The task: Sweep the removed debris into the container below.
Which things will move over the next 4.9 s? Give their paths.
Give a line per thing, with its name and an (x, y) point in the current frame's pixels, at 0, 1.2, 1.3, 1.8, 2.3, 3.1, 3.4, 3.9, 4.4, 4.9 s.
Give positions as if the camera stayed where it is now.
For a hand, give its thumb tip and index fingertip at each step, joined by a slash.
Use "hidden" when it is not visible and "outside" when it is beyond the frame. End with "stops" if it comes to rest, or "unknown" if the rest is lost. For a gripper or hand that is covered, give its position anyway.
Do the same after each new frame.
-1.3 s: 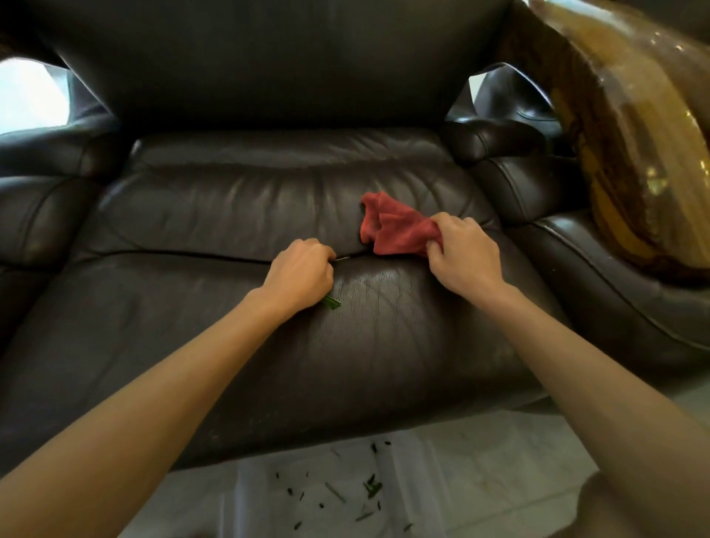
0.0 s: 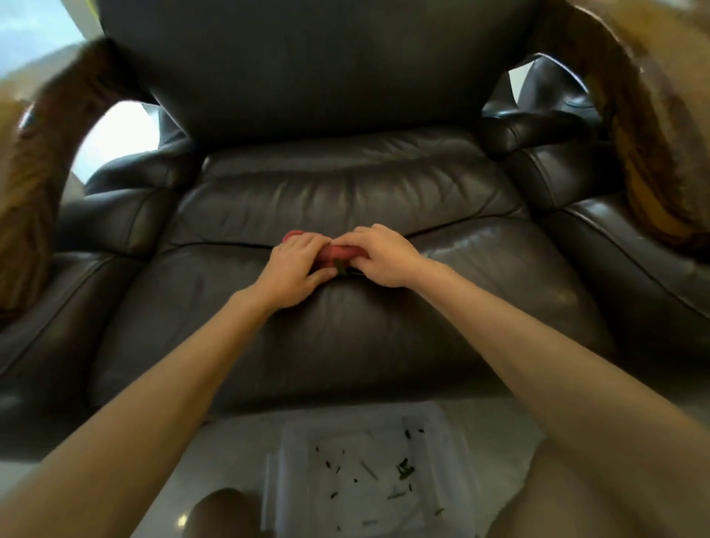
red cloth: (337, 253) (350, 277) (349, 295) (339, 323) (296, 281) (325, 382) (360, 324) (342, 352) (450, 267) (403, 306)
green leaf piece: (343, 270) (351, 303) hidden hidden hidden hidden (338, 517) stops
left hand: (335, 272)/(330, 243) (336, 288)/(333, 260) (335, 308)/(333, 278) (322, 333)/(315, 304) (249, 303)/(258, 275) (277, 298)/(280, 273) stops
right hand: (350, 259)/(328, 240) (371, 286)/(356, 264) (374, 304)/(358, 280) (376, 321)/(352, 294) (283, 298)/(294, 259) (315, 401)/(335, 367) (341, 316)/(371, 300) (328, 355)/(356, 336) (414, 283)/(444, 248) (375, 320)/(397, 290)

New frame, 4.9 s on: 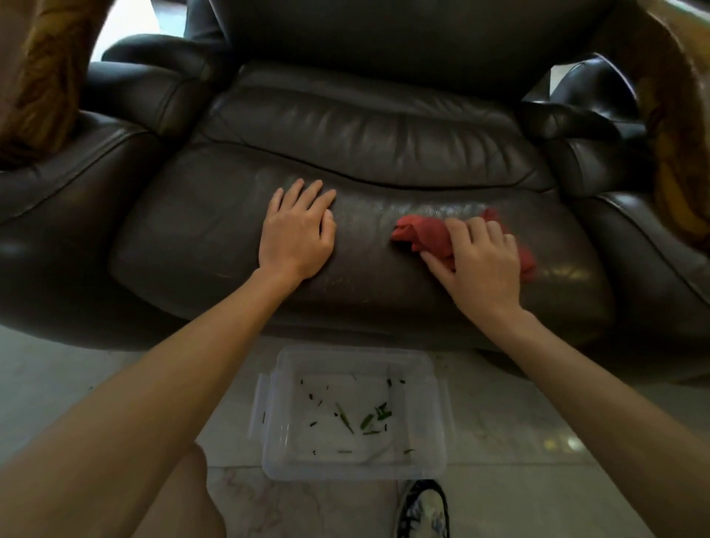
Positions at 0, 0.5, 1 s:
red cloth: (455, 241) (359, 391) (339, 417)
left hand: (328, 210)/(329, 188) (372, 300)/(380, 291) (323, 411)/(322, 411)
right hand: (426, 248)/(451, 225) (347, 415)/(351, 381) (337, 433)/(343, 400)

